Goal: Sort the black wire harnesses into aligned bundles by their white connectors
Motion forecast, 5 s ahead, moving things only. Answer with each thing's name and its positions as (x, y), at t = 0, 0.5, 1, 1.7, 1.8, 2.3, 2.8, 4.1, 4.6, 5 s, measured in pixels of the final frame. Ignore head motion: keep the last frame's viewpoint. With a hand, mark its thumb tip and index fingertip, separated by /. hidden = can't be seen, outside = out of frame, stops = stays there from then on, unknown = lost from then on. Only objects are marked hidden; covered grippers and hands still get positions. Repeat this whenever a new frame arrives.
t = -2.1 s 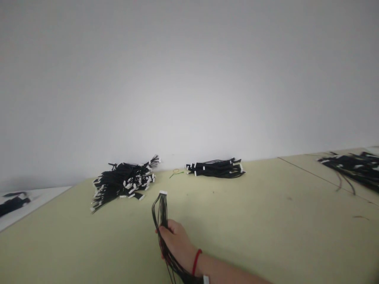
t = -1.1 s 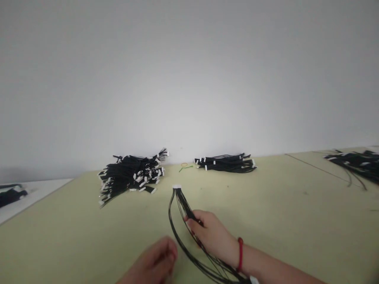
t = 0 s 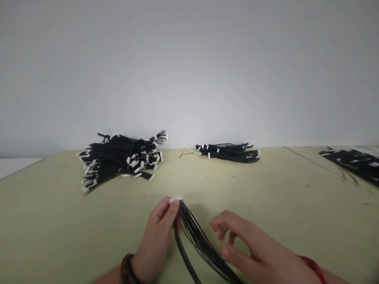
black wire harness with white connectors: (200, 245) (213, 251) (199, 248) (204, 248) (208, 247) (211, 252) (210, 259) (212, 259) (215, 263) (213, 271)
left hand: (180, 200)/(181, 213) (176, 196)/(177, 200) unknown

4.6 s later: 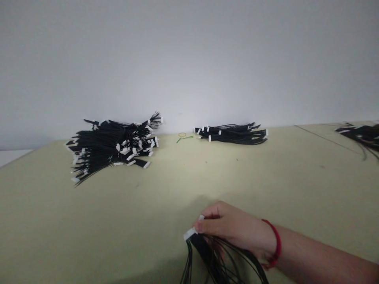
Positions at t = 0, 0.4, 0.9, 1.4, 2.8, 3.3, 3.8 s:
black wire harness with white connectors: (216, 260) (214, 268) (218, 267) (209, 263) (200, 223) (204, 220) (202, 223)
right hand: (193, 228)/(203, 242) (197, 243)/(209, 258) (196, 237)/(204, 255) (197, 215)/(199, 227) unknown

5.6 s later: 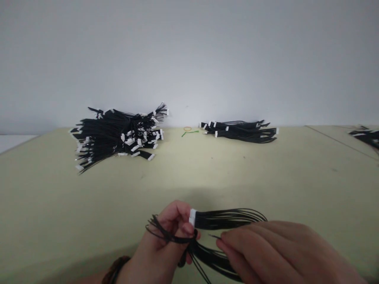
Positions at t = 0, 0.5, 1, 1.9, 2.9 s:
black wire harness with white connectors: (210, 229) (210, 229) (208, 231) (197, 201) (205, 225)
left hand: (200, 223)/(195, 230) (202, 228)/(196, 238) (213, 234)/(199, 244) (181, 196)/(179, 195) (197, 215)/(191, 227)

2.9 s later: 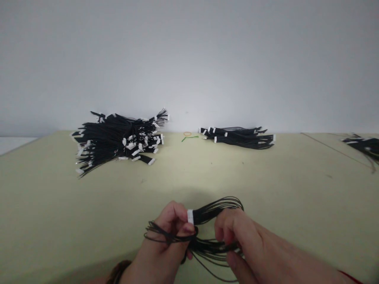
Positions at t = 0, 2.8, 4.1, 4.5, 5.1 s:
black wire harness with white connectors: (204, 229) (204, 227) (207, 241) (203, 240) (247, 167)
left hand: (197, 218)/(191, 231) (194, 222)/(190, 232) (197, 253)/(194, 252) (202, 222)/(195, 232) outside/(235, 223)
right hand: (234, 248)/(228, 252) (236, 240)/(225, 254) unknown

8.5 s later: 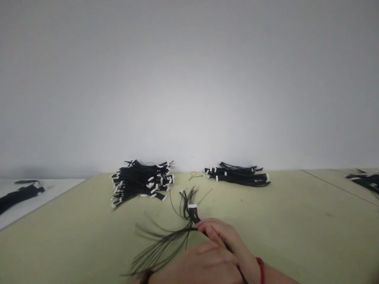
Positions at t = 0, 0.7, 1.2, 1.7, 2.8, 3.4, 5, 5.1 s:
black wire harness with loose wire ends: (191, 226) (241, 196) (179, 166) (183, 200) (234, 165) (209, 185) (210, 204) (211, 201)
small black wire harness with white connector: hidden hidden hidden (194, 253) (190, 227) (176, 223) stops
left hand: outside (226, 196)/(222, 201) (165, 153)/(168, 160) (178, 160)/(183, 163) (205, 235)/(202, 231) (200, 176)/(200, 179) unknown
right hand: (208, 229)/(200, 230) (328, 122)/(310, 137) (327, 133)/(304, 140) (196, 225)/(191, 199) (229, 150)/(222, 157) (203, 180)/(203, 190) (209, 180)/(209, 182) (205, 183)/(208, 183)

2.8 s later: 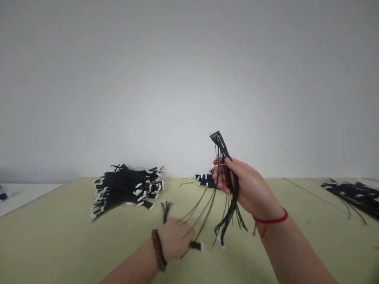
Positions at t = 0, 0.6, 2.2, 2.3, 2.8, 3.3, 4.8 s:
black wire harness with loose wire ends: (228, 174) (203, 193) (204, 214) (205, 211) (205, 214) (206, 210) (203, 204)
small black wire harness with white connector: (181, 239) (168, 236) stops
left hand: (196, 248)/(193, 244) (194, 184)/(194, 187) unknown
right hand: (223, 158)/(216, 165) (198, 188)/(197, 199) (204, 188)/(204, 191) (200, 191)/(203, 191) (198, 198)/(199, 195) (196, 196)/(198, 194) (195, 186)/(193, 191)

